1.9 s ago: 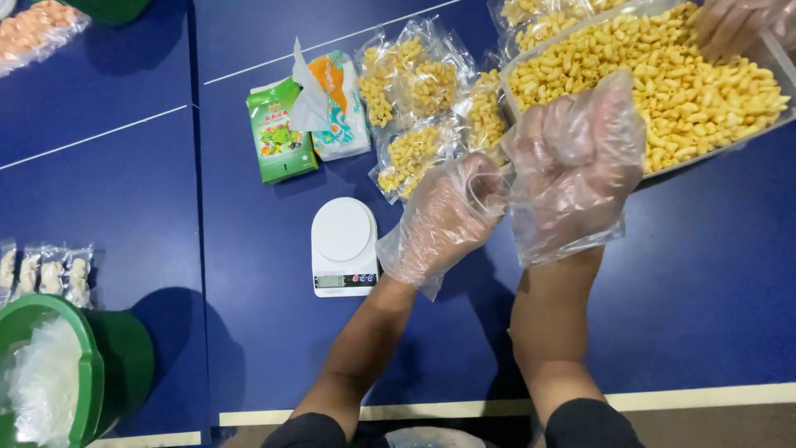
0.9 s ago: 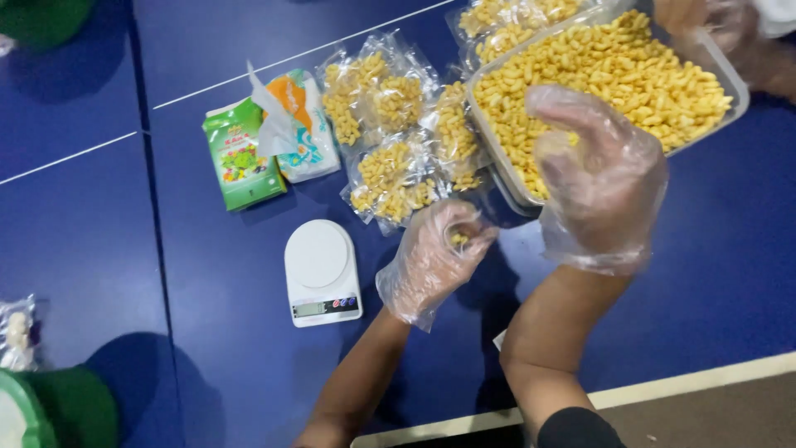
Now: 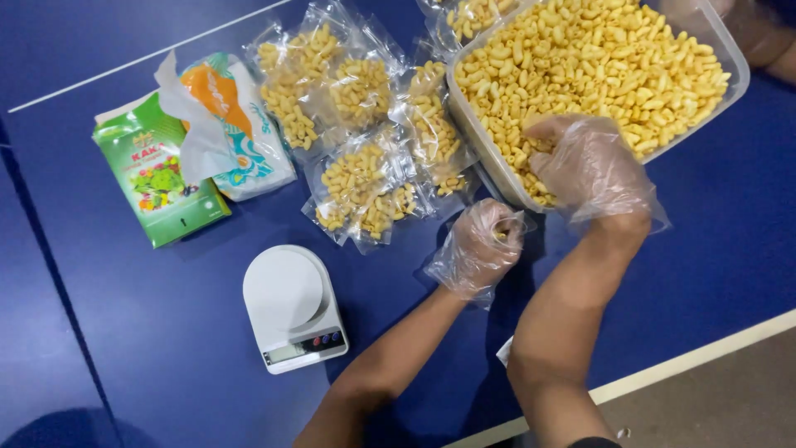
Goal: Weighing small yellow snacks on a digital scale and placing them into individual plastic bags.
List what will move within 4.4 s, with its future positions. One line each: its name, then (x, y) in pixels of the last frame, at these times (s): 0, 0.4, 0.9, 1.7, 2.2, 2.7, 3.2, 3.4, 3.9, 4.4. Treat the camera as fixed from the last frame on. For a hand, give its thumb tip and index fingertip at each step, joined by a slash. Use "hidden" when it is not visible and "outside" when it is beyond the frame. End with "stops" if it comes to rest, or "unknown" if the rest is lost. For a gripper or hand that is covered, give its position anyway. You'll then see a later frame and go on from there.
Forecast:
small clear plastic snack bag: (504, 231) (508, 226) (490, 211) (493, 204) stops
handful of yellow snacks: hidden hidden (539, 146) (536, 165) (526, 175) (522, 178) (525, 178) (525, 182) hidden hidden
left hand: (514, 211)/(509, 223) (519, 211)/(511, 219) (511, 195)/(497, 173) (512, 192)/(500, 186) stops
right hand: (540, 155)/(531, 135) (557, 151)/(535, 142) (553, 149)/(529, 143) (529, 173)/(515, 161) (507, 185)/(502, 175) (504, 185)/(496, 175) (515, 185)/(504, 179) (513, 186)/(503, 182) (532, 150)/(522, 137) (539, 156)/(522, 141)

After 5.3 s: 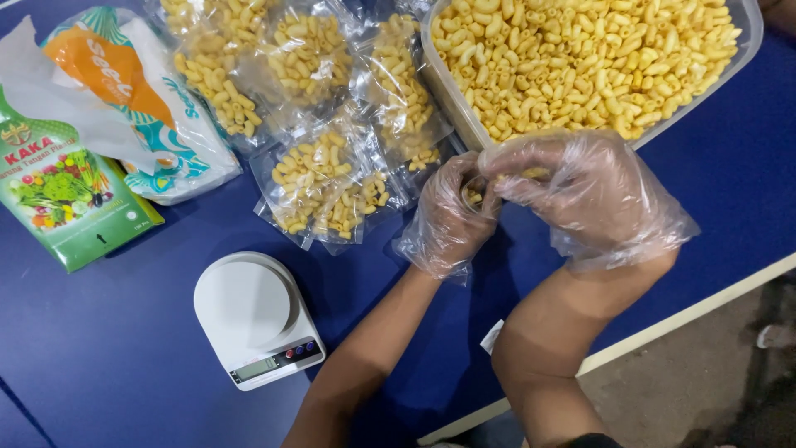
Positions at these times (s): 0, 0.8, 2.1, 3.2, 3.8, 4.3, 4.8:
right hand: (494, 191)/(485, 173) (532, 145)/(513, 128) (493, 193)/(487, 172) (523, 155)/(510, 128) (508, 153)/(501, 133) (518, 166)/(524, 154) (495, 190)/(497, 184)

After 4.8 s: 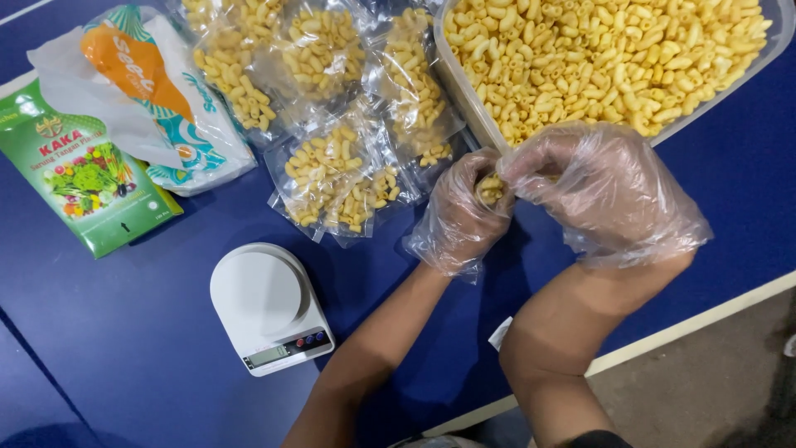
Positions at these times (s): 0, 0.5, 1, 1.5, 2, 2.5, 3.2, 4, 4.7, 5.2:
small clear plastic snack bag: (491, 189) (490, 192) outside outside outside outside (225, 341) (244, 301) (244, 301) (246, 272)
left hand: (515, 180)/(498, 156) (510, 182)/(496, 166) outside/(466, 422) outside outside/(371, 416) outside (249, 366)/(199, 338) (172, 361)/(166, 332) (169, 345)/(158, 324) (226, 366)/(179, 352)
right hand: (506, 184)/(509, 178) (523, 156)/(517, 152) (766, 269)/(725, 255) outside outside outside (292, 332)/(277, 322) (358, 254)/(366, 237) (361, 294)/(365, 283) (299, 219)/(323, 200)

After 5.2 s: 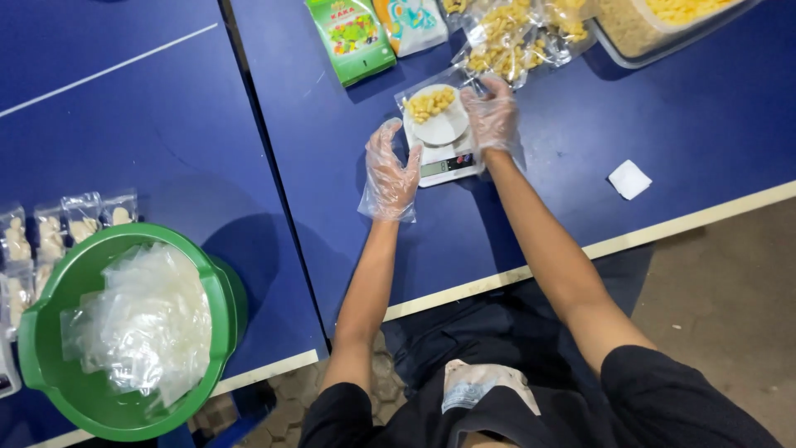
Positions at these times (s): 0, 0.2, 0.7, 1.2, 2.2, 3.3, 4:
small clear plastic snack bag: (434, 102) (436, 97) (553, 156) (629, 83) (624, 53) (620, 49) (620, 70)
small yellow snack piece: hidden hidden hidden hidden hidden (658, 18) (715, 148)
left hand: (421, 146)/(399, 124) (433, 156)/(400, 123) (565, 147)/(553, 126) (631, 83)/(624, 72) (637, 54)/(625, 38) (643, 42)/(635, 31) (650, 72)/(634, 33)
right hand: (463, 89)/(479, 80) (460, 102)/(472, 100) (578, 121)/(585, 113) (684, 11)/(659, 16) (674, 4)/outside (649, 35)/(659, 17) (713, 151)/(731, 145)

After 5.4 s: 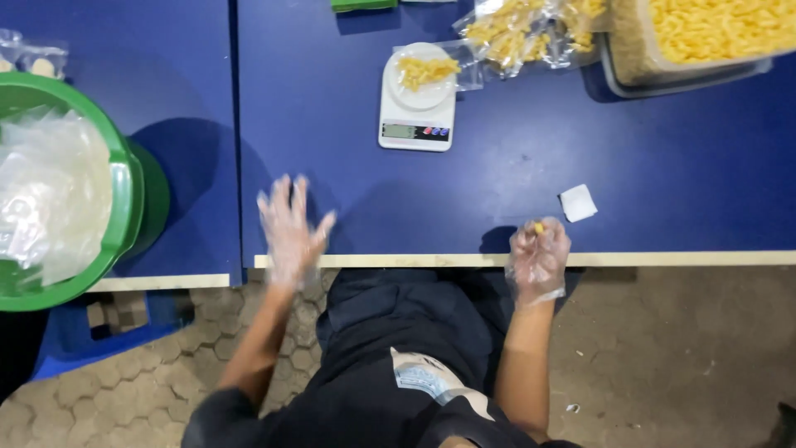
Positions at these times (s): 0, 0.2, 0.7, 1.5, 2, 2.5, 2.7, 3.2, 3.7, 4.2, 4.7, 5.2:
small clear plastic snack bag: (433, 70) (433, 70) (433, 70) (433, 70) (433, 70) (433, 70) (436, 72) (457, 77) (422, 53) stops
small yellow snack piece: (537, 228) (517, 198) (519, 179) (498, 68) (474, 72) (479, 71) hidden hidden hidden hidden hidden hidden
left hand: (331, 209)/(300, 176) (314, 243)/(306, 222) (300, 240)/(305, 222) (291, 241)/(302, 222) (292, 242)/(303, 222) (297, 240)/(307, 225) (298, 242)/(309, 228) (290, 246)/(303, 228) (290, 245)/(302, 228) (292, 244)/(305, 225) (290, 243)/(305, 224) (300, 241)/(310, 229)
right hand: (541, 228)/(545, 225) (518, 192)/(527, 199) (515, 177)/(523, 193) (500, 62)/(513, 73) (496, 57)/(494, 60) (481, 67)/(487, 69) (468, 71)/(478, 73) (497, 44)/(501, 45) (469, 53)/(466, 55) (486, 75)/(497, 73) (470, 75)/(470, 72) (457, 75)/(461, 83)

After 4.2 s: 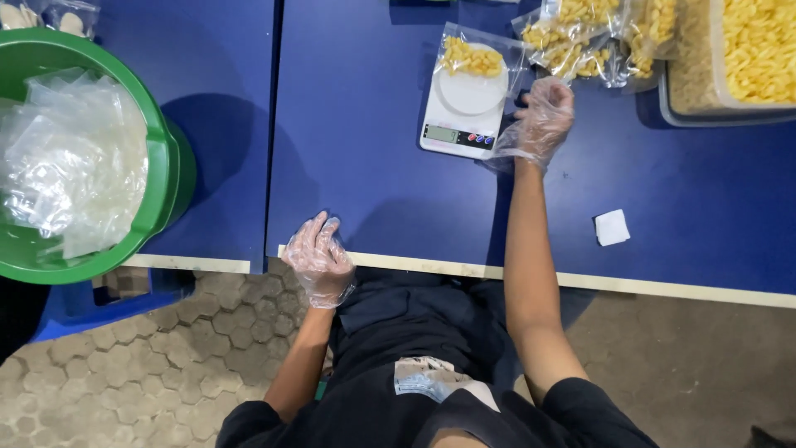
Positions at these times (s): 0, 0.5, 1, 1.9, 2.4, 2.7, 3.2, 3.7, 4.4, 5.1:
small clear plastic snack bag: (476, 59) (476, 59) (477, 58) (511, 214) (516, 234) (516, 235) (512, 240) (501, 243) (438, 215) (503, 174)
left hand: (322, 240)/(337, 221) (321, 238)/(337, 221) (330, 238)/(341, 225) (491, 209)/(543, 160) (511, 209)/(542, 194) (520, 218)/(550, 205) (510, 220)/(534, 211) (494, 207)/(522, 205) (419, 187)/(445, 173) (479, 180)/(505, 176)
right hand: (537, 83)/(548, 82) (524, 83)/(525, 80) (508, 80)/(510, 89) (513, 261)/(518, 276) (507, 300)/(513, 288) (503, 298)/(515, 279) (493, 309)/(507, 280) (565, 309)/(573, 296) (598, 197)/(592, 199) (535, 198)/(563, 192)

